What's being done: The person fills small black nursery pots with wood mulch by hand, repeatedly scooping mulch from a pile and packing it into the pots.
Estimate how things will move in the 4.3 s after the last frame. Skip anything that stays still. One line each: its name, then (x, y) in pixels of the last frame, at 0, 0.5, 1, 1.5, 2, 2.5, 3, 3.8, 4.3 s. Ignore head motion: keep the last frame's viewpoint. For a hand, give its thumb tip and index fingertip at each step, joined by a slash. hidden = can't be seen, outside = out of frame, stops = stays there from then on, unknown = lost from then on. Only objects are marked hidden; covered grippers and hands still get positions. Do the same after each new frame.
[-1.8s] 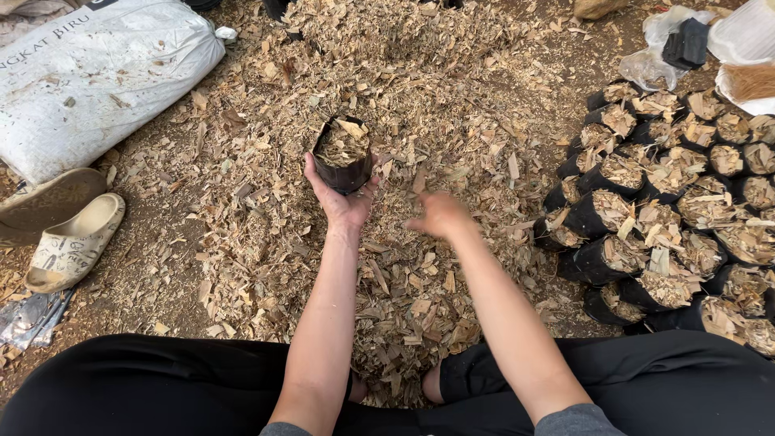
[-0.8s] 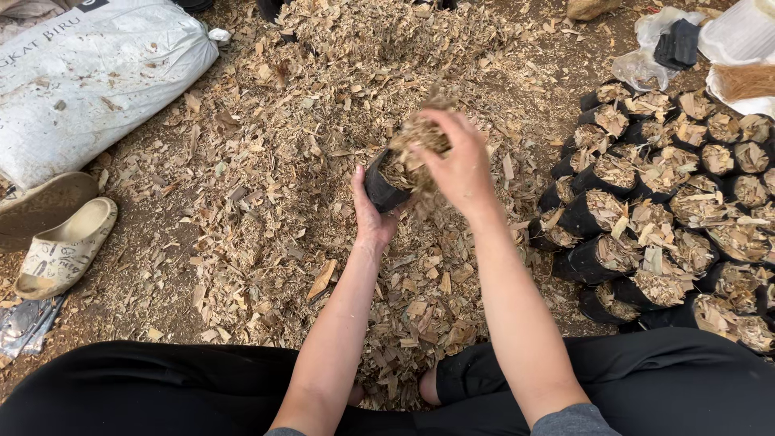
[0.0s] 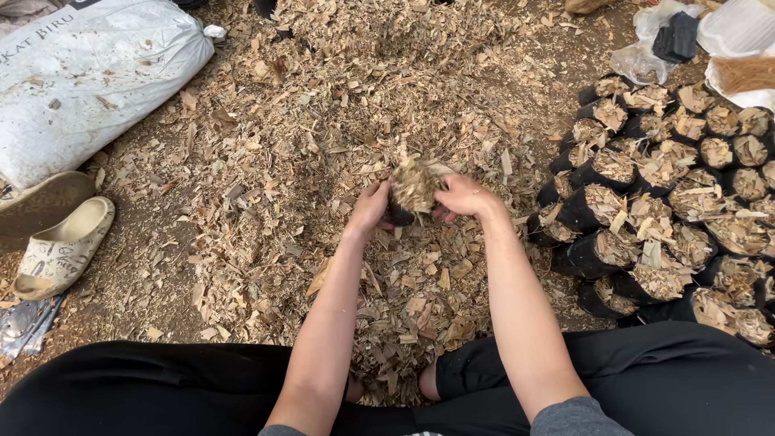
left hand: (387, 177)/(383, 182) (404, 202)/(392, 204) (395, 203)/(395, 204) (402, 199)/(398, 196) (418, 211)/(388, 211) (409, 201)/(391, 201) (385, 202)/(386, 201) (390, 190)/(389, 193) (387, 193)/(386, 197)
right hand: (437, 195)/(427, 182) (441, 195)/(444, 189) (407, 204)/(409, 199) (427, 205)/(414, 207) (438, 195)/(449, 202) (455, 193)/(454, 199) (438, 218)/(435, 200) (416, 192)/(415, 182) (409, 199)/(401, 198)

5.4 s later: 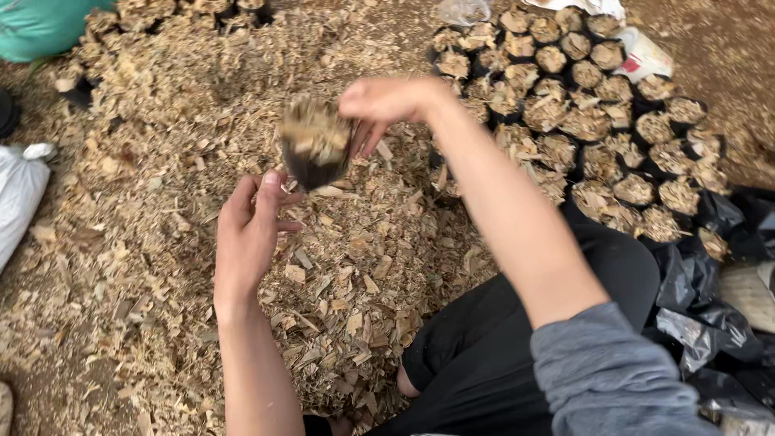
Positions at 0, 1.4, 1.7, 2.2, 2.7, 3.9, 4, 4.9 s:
small black plastic nursery pot: (316, 143) (651, 207) (643, 211) stops
small black plastic nursery pot: hidden hidden hidden (679, 245) (511, 99) (254, 208) (262, 209) (283, 217)
left hand: (270, 176)/(286, 193) (275, 192)/(260, 175) (274, 189)/(260, 174) (271, 186)/(257, 171) (296, 181)/(305, 173) (202, 212)/(238, 188) (204, 206)/(240, 184) (241, 198)/(268, 181)
right hand: (340, 112)/(343, 128) (663, 215)/(655, 226) (692, 217)/(671, 232) (660, 262)/(685, 258) (536, 91)/(539, 75) (271, 221)/(268, 231) (281, 218)/(281, 225) (278, 227)/(269, 223)

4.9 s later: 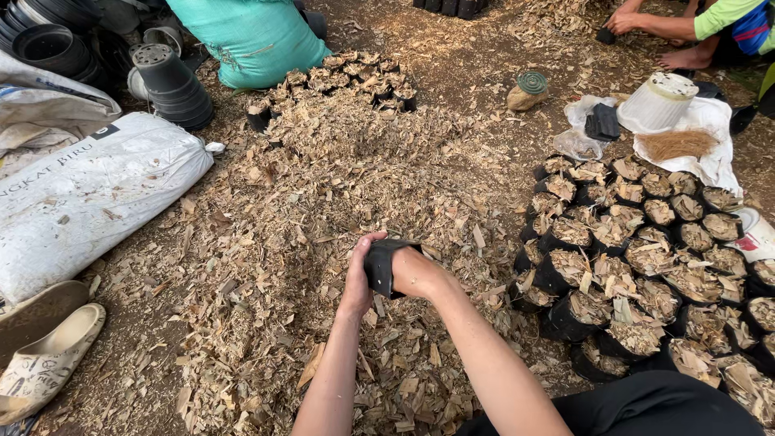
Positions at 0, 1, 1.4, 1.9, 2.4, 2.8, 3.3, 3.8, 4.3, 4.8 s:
small black plastic nursery pot: (386, 266) (314, 242) (314, 246) (315, 244) (318, 243) (318, 241) (339, 249) (358, 256) (353, 258) (363, 264)
left hand: (363, 240)/(383, 234) (282, 241)/(304, 224) (289, 243)/(308, 229) (289, 248)/(310, 232) (292, 247)/(313, 232) (294, 243)/(313, 229) (307, 253)/(325, 238) (328, 252)/(345, 239) (326, 259)/(344, 250) (334, 258)/(350, 252)
right hand: (381, 273)/(374, 267) (368, 319)/(356, 297) (388, 330)/(369, 301) (407, 315)/(380, 295) (369, 330)/(351, 301) (372, 328)/(373, 313) (390, 284)/(381, 263) (369, 236)/(369, 213) (371, 244)/(372, 218) (369, 260)/(361, 233)

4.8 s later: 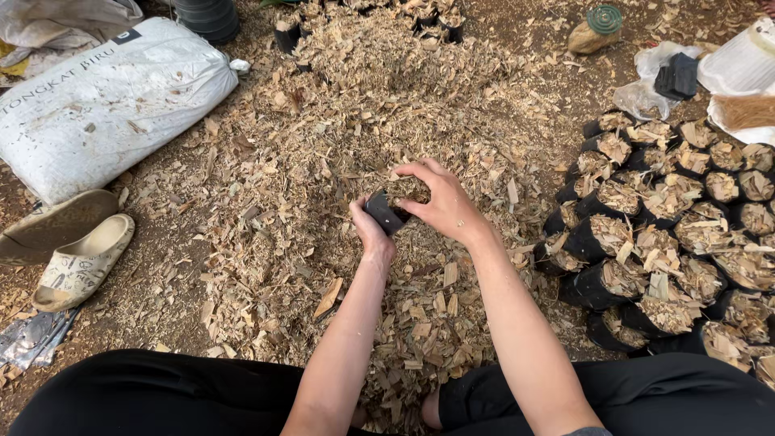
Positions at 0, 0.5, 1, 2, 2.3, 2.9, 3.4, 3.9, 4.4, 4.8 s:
small black plastic nursery pot: (387, 210) (388, 206) (372, 199) (392, 212) (377, 212) (388, 204) (358, 171) (375, 187) (389, 203) (390, 213)
left hand: (358, 199)/(375, 194) (362, 198)/(380, 196) (344, 199)/(367, 185) (365, 205)/(387, 195) (354, 204)/(376, 197) (360, 194)/(382, 188) (327, 179)/(345, 172) (341, 184)/(356, 181) (358, 195)/(380, 191) (363, 190)/(384, 187)
right hand: (399, 206)/(394, 176) (398, 215)/(391, 179) (419, 254)/(435, 243) (393, 194)/(394, 167) (392, 215)/(391, 187) (413, 197)/(403, 189) (373, 264)/(387, 227) (411, 243)/(403, 226) (389, 197)/(394, 164) (395, 203)/(391, 197)

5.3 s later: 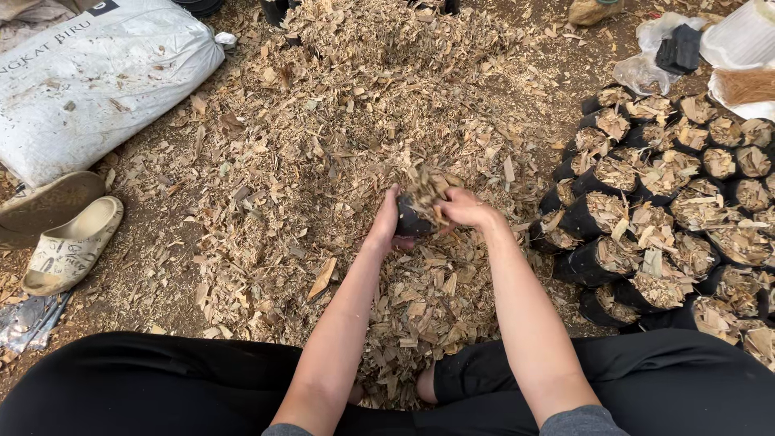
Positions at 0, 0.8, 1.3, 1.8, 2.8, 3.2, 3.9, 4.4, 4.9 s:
small black plastic nursery pot: (418, 211) (422, 221) (414, 227) (407, 229) (407, 224) (405, 221) (400, 226) (396, 232) (400, 225)
left hand: (391, 184)/(406, 193) (407, 222)/(399, 196) (403, 227)/(396, 203) (403, 222)/(395, 206) (401, 210)/(386, 219) (394, 215)/(387, 192) (391, 224)/(385, 226) (389, 225)/(384, 231) (400, 222)/(382, 227)
right hand: (435, 202)/(431, 205) (436, 211)/(442, 196) (438, 200)/(435, 195) (400, 200)/(399, 200) (430, 184)/(420, 185) (441, 221)/(421, 196) (408, 203)/(408, 193) (406, 219)/(400, 224) (403, 179)/(407, 162)

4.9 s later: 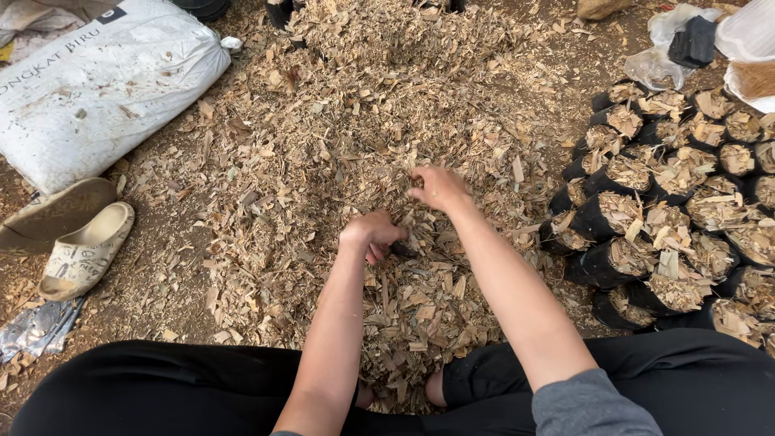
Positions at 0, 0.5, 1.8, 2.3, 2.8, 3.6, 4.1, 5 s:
small black plastic nursery pot: (408, 237) (410, 243) (413, 241) (450, 200) outside outside outside hidden
left hand: (408, 235)/(389, 239) (401, 234)/(390, 235) (397, 231)/(389, 228) (431, 200)/(423, 207) (440, 193)/(442, 202) (445, 205)/(451, 211) (447, 201)/(451, 207) (444, 192)/(448, 202)
right hand: (411, 189)/(415, 171) (459, 207)/(456, 199) (429, 231)/(442, 236) (472, 192)/(471, 198) outside outside outside outside

